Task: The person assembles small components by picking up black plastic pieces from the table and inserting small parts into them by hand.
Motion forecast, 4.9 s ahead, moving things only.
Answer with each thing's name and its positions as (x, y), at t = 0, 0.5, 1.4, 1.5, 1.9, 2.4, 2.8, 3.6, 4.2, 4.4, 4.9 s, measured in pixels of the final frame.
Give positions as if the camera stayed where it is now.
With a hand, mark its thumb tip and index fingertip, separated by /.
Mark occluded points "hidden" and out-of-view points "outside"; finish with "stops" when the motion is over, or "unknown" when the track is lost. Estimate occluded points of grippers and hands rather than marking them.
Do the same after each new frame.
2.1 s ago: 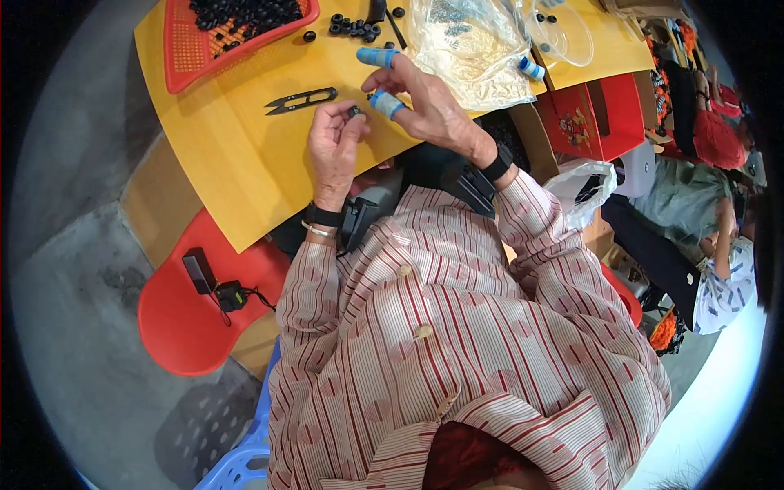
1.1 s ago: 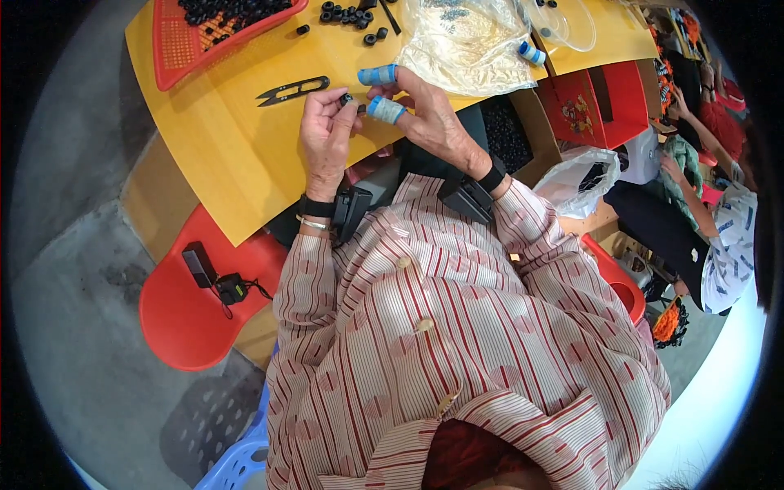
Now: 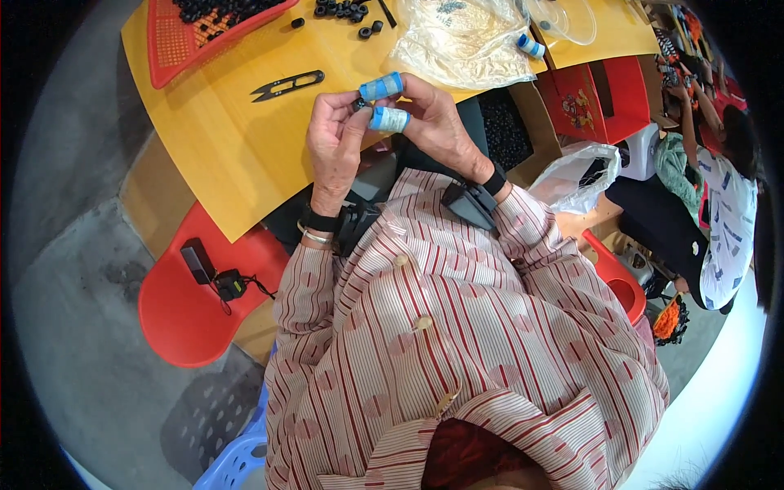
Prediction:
black plastic bead-shaped housing: (358, 105) (364, 111) (376, 121) (375, 122) (375, 124) (376, 126) (378, 129) (385, 140) (383, 147) (382, 149) (381, 154)
left hand: (365, 110)/(355, 94) (364, 111)/(354, 97) (376, 125)/(376, 109) (377, 127)/(377, 110) (377, 126)/(375, 110) (373, 131)/(377, 117) (374, 136)/(379, 120) (378, 146)/(385, 133) (373, 155)/(383, 144) stops
right hand: (376, 118)/(369, 95) (380, 121)/(378, 102) (399, 119)/(388, 95) (398, 118)/(389, 95) (397, 122)/(387, 99) (395, 121)/(384, 100) (396, 123)/(383, 103) (398, 142)/(381, 118) (394, 152)/(375, 134) (397, 148)/(379, 131) (399, 158)/(376, 139)

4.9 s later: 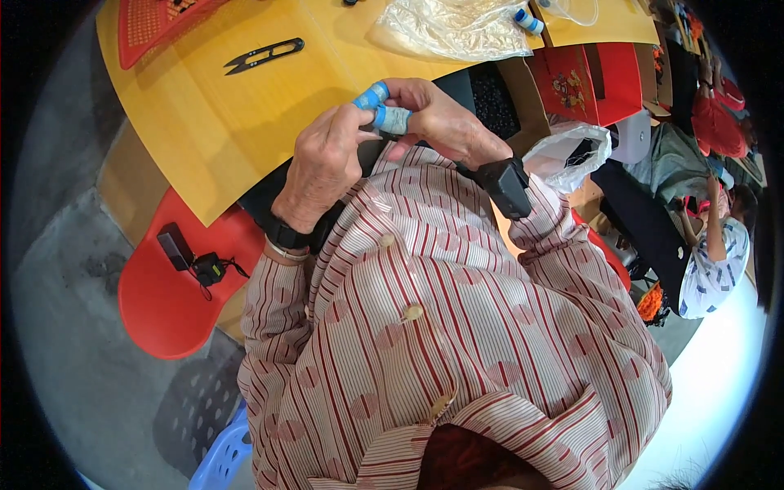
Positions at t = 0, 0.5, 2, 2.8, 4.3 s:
black plastic bead-shaped housing: (366, 126) (367, 128) hidden (359, 124) (346, 120)
left hand: (358, 131)/(364, 119) (358, 131)/(364, 119) (360, 145)/(365, 130) (352, 128)/(360, 116) (356, 131)/(356, 106)
right hand: (386, 130)/(361, 110) (386, 133)/(363, 115) (373, 139)/(362, 123) (368, 116)/(355, 96) (359, 123)/(356, 100)

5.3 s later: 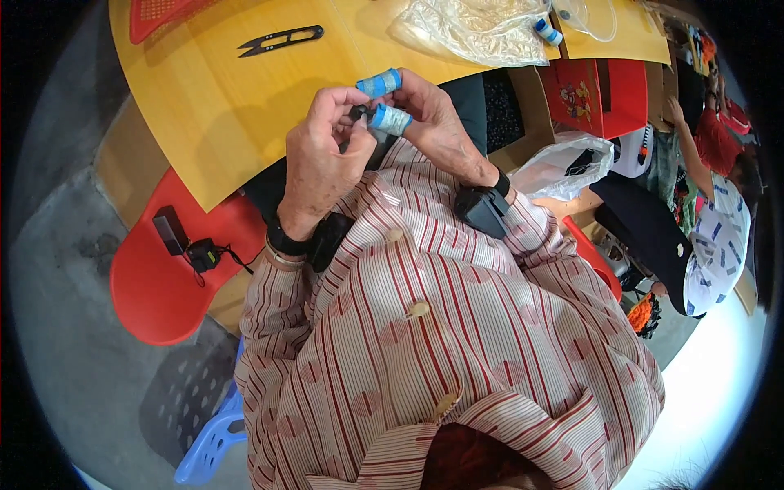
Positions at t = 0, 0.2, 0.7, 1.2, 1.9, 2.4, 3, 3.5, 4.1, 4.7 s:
black plastic bead-shaped housing: (356, 113) (357, 110) (358, 104) (361, 93) (365, 102) (369, 108) (368, 122) (364, 126) (376, 116) (379, 116)
small black plastic plunger: (370, 115) (375, 116) (373, 105) (377, 93) (377, 104) (378, 108) (379, 120) (380, 126) (390, 118) (389, 117)
left hand: (363, 124)/(359, 98) (362, 119)/(357, 95) (365, 110)/(360, 90) (358, 98)/(361, 81) (359, 109)/(365, 93) (359, 113)/(368, 102) (360, 124)/(365, 114) (359, 125)/(355, 116) (367, 114)/(365, 108) (369, 115)/(370, 108)
right hand: (372, 122)/(365, 93) (381, 121)/(375, 89) (378, 114)/(373, 89) (384, 99)/(378, 78) (380, 106)/(368, 87) (379, 106)/(367, 86) (379, 122)/(373, 88) (388, 122)/(380, 88) (419, 111)/(391, 89) (411, 126)/(393, 96)

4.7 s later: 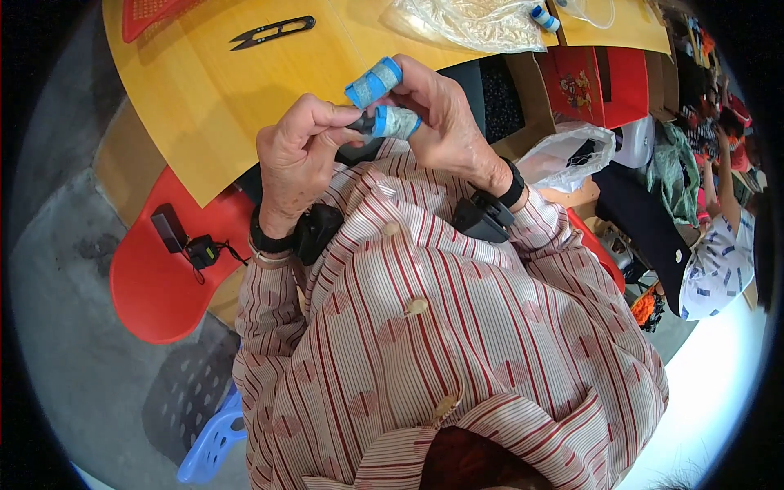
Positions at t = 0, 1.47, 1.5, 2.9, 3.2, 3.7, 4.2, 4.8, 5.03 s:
black plastic bead-shaped housing: (359, 124) (349, 112) (350, 110) (343, 110) (340, 118) (344, 124) (341, 132) stops
small black plastic plunger: (370, 125) hidden hidden (350, 109) (350, 113) (355, 119) (353, 125) stops
left hand: (349, 123)/(349, 116) (335, 117)/(342, 106) (333, 116)/(340, 105) (336, 120)/(339, 109) (335, 124)/(340, 106) (340, 127)/(346, 115) (335, 132)/(341, 119) (343, 141)/(340, 126) (345, 138)/(339, 124)
right hand: (395, 132)/(372, 102) (355, 113)/(357, 96) (353, 113)/(356, 96) (351, 109)/(343, 93) (350, 113)/(342, 97) (358, 127)/(345, 107) (363, 135)/(338, 111) (357, 141)/(333, 116) (352, 138)/(330, 115)

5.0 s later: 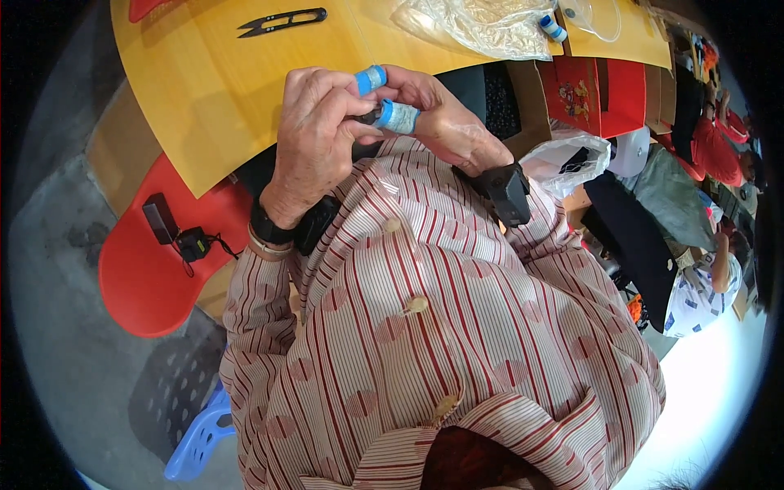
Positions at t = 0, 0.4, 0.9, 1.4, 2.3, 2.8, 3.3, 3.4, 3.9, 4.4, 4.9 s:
black plastic bead-shaped housing: (365, 118) (367, 119) (365, 116) (362, 118) (366, 166) hidden hidden hidden hidden hidden hidden
left hand: (365, 120)/(363, 104) (368, 126)/(368, 108) (364, 119)/(362, 103) (353, 119)/(363, 103) (356, 110)/(362, 104) (307, 77)/(323, 73) (329, 131)/(332, 139) (339, 131)/(337, 139) (368, 6)/outside (355, 12)/(348, 5) (380, 66)/(368, 65)
right hand: (373, 120)/(353, 97) (376, 125)/(361, 103) (375, 123)/(355, 95) (373, 120)/(350, 98) (368, 110)/(355, 87) (406, 61)/(394, 42) (422, 104)/(407, 86) (422, 99)/(408, 87) (429, 118)/(406, 91) (495, 65)/(485, 26) (488, 9)/outside

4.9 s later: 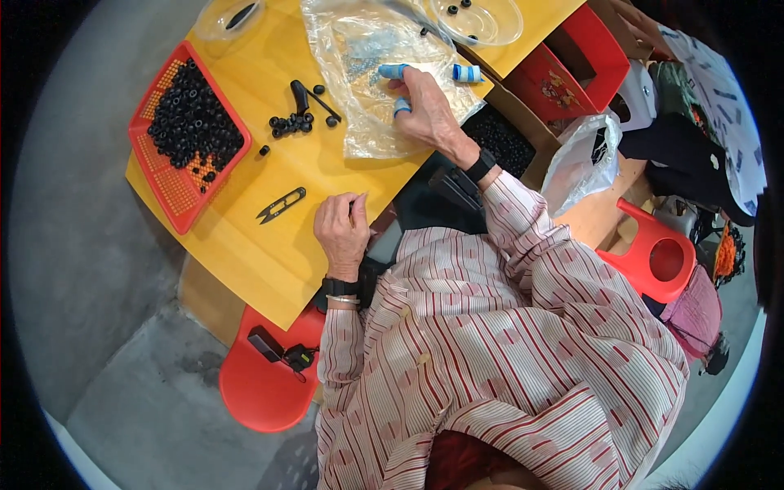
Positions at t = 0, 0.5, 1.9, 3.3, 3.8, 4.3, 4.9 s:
left hand: (362, 196)/(353, 199) (370, 193)/(361, 196) (336, 193)/(342, 195) (359, 200)/(351, 190) (350, 198)/(348, 191) (352, 200)/(344, 190) (357, 197)/(349, 188)
right hand: (403, 103)/(398, 85) (390, 107)/(380, 86) (354, 190)/(332, 175) (364, 189)/(351, 174) stops

